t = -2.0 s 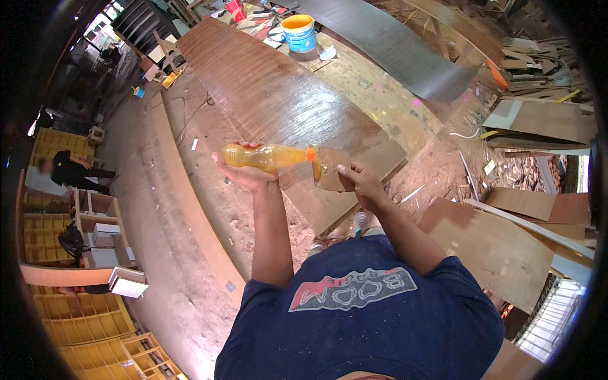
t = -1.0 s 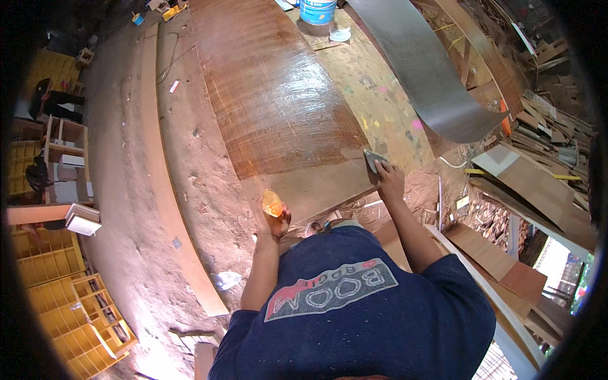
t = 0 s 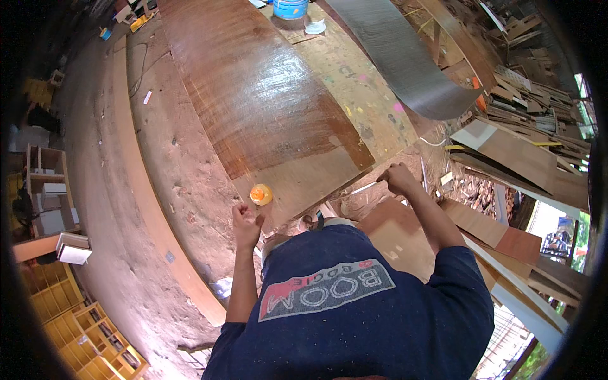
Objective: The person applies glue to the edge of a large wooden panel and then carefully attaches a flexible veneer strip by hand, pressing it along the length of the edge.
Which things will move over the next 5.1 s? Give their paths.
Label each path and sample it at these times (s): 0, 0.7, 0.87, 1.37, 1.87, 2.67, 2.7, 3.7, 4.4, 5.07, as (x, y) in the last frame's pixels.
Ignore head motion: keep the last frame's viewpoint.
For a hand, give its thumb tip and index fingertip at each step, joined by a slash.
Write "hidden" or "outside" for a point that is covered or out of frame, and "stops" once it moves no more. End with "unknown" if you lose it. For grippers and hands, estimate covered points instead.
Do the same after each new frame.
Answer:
plastic bottle of amber glue with orange cap: (260, 195) (256, 209) (250, 216) (226, 233) (218, 247) (221, 244) (221, 243) (209, 260) (218, 248) (209, 233)
flat rectangular glue spreader: (382, 178) (348, 130) (339, 133) (273, 165) (239, 190) (339, 147) (334, 150) (239, 182) (345, 151) (268, 192)
left hand: (263, 216)/(246, 204) (265, 214)/(253, 202) (261, 222)/(249, 209) (236, 238)/(224, 227) (226, 253)/(213, 241) (230, 250)/(219, 237) (230, 249)/(219, 237) (219, 266)/(205, 255) (228, 254)/(217, 242) (226, 246)/(210, 231)
right hand: (389, 178)/(377, 177) (353, 136)/(348, 127) (342, 144)/(335, 132) (281, 180)/(276, 170) (248, 200)/(244, 194) (342, 154)/(339, 143) (336, 156)/(333, 144) (239, 180)/(234, 170) (341, 151)/(347, 143) (278, 199)/(272, 184)

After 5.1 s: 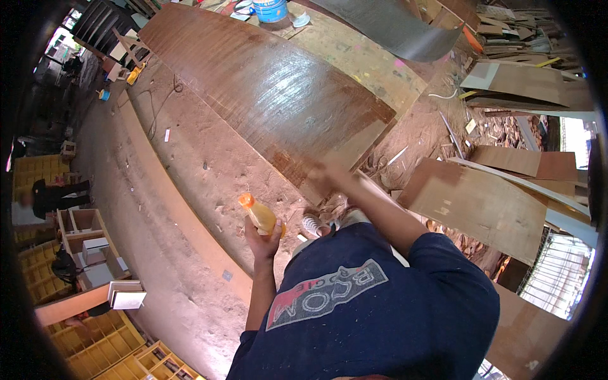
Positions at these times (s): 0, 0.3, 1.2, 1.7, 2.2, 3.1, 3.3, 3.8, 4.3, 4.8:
plastic bottle of amber glue with orange cap: (261, 216) (267, 204) (304, 85) (273, 104) (247, 140) (275, 182) (286, 193) (281, 199) (273, 208) (271, 206)
flat rectangular glue spreader: (310, 166) (346, 129) (369, 113) (346, 112) (325, 122) (375, 110) (367, 124) (332, 135) (378, 119) (379, 127)
left hand: (281, 221)/(262, 211) (282, 211)/(271, 205) (328, 101)/(260, 61) (214, 117)/(222, 82) (173, 158)/(196, 127) (240, 172)/(255, 167) (251, 183)/(267, 178) (250, 187)/(264, 184) (242, 196)/(257, 193) (240, 193)/(254, 190)
right hand: (321, 170)/(312, 158) (350, 132)/(346, 126) (377, 117)/(370, 113) (353, 114)/(345, 112) (337, 128)/(324, 122) (387, 123)/(380, 112) (380, 132)/(367, 122) (342, 144)/(332, 136) (389, 123)/(381, 116) (397, 132)/(384, 124)

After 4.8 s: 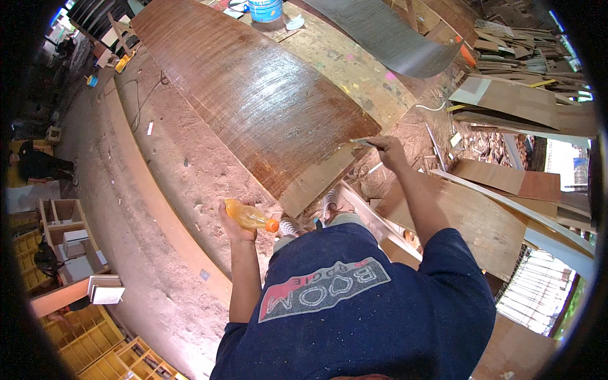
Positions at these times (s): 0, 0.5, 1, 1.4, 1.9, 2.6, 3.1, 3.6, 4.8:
plastic bottle of amber glue with orange cap: (250, 217) (251, 217) (250, 222) (244, 227) (241, 230) (236, 237) (237, 242) (238, 240) (246, 236)
flat rectangular glue spreader: (362, 142) (374, 153) (322, 160) (320, 161) (332, 162) (292, 182) (305, 164) (304, 196) (300, 211)
left hand: (219, 202)/(233, 200) (221, 200)/(237, 200) (221, 203)/(236, 203) (216, 209)/(230, 209) (212, 213)/(227, 213) (209, 222)/(221, 220) (208, 226)/(222, 226) (209, 227)/(221, 227) (218, 219)/(232, 219)
right hand: (380, 148)/(368, 139) (375, 160)/(372, 146) (326, 172)/(319, 161) (326, 180)/(323, 164) (338, 171)/(330, 161) (299, 194)/(293, 182) (310, 170)/(304, 160) (309, 205)/(300, 191) (304, 216)/(301, 210)

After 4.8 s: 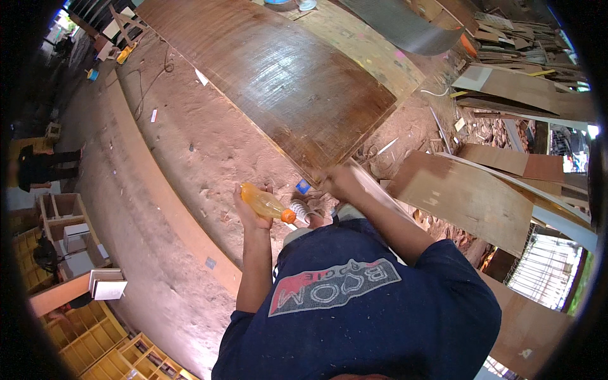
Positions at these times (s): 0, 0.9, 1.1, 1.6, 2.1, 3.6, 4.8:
plastic bottle of amber glue with orange cap: (265, 203) (261, 201) (261, 193) (274, 179) (278, 172) (244, 213) (270, 163)
flat rectangular glue spreader: (320, 177) (292, 159) (291, 182) (341, 103) (335, 108) (277, 158) (299, 172)
left hand: (235, 186)/(250, 185) (230, 185)/(244, 183) (230, 174)/(245, 172) (244, 161)/(261, 160) (248, 154)/(265, 154) (211, 200)/(225, 196) (248, 157)/(270, 148)
right hand: (325, 182)/(321, 177) (302, 172)/(302, 167) (307, 186)/(301, 184) (348, 113)/(340, 104) (338, 120)/(339, 118) (281, 164)/(277, 159) (315, 186)/(303, 170)

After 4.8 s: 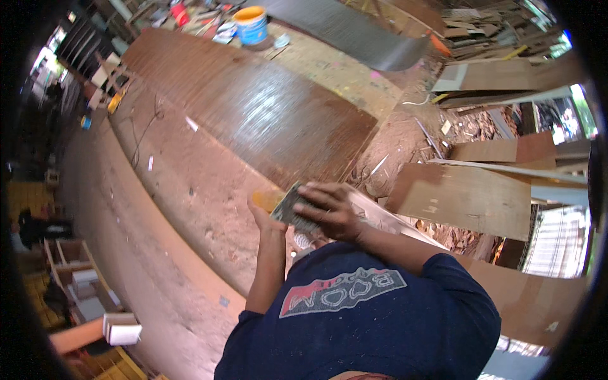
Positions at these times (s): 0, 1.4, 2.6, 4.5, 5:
flat rectangular glue spreader: (295, 208) (444, 80) (383, 56) (510, 45) hidden
left hand: (247, 198)/(267, 187) (327, 138)/(339, 132) (468, 34)/(452, 42) (545, 85)/(540, 70) (540, 55)/(536, 49)
right hand: (311, 218)/(299, 206) (378, 143)/(377, 128) (377, 84)/(376, 79) (435, 137)/(441, 133) (474, 119)/(478, 120)

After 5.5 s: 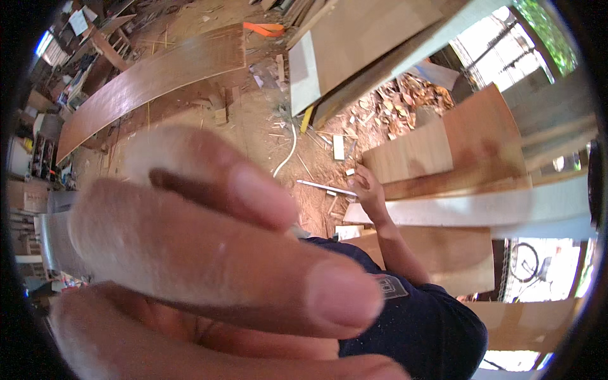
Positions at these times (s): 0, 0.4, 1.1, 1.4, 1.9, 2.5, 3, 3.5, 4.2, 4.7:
left hand: outside/(290, 353) (206, 3)/outside (275, 41)/(274, 48) (287, 3)/(286, 4) outside outside outside outside outside outside
right hand: (350, 183)/(358, 169) (337, 124)/(343, 115) (306, 21)/(305, 26) (292, 3)/(288, 5) outside outside outside outside outside outside

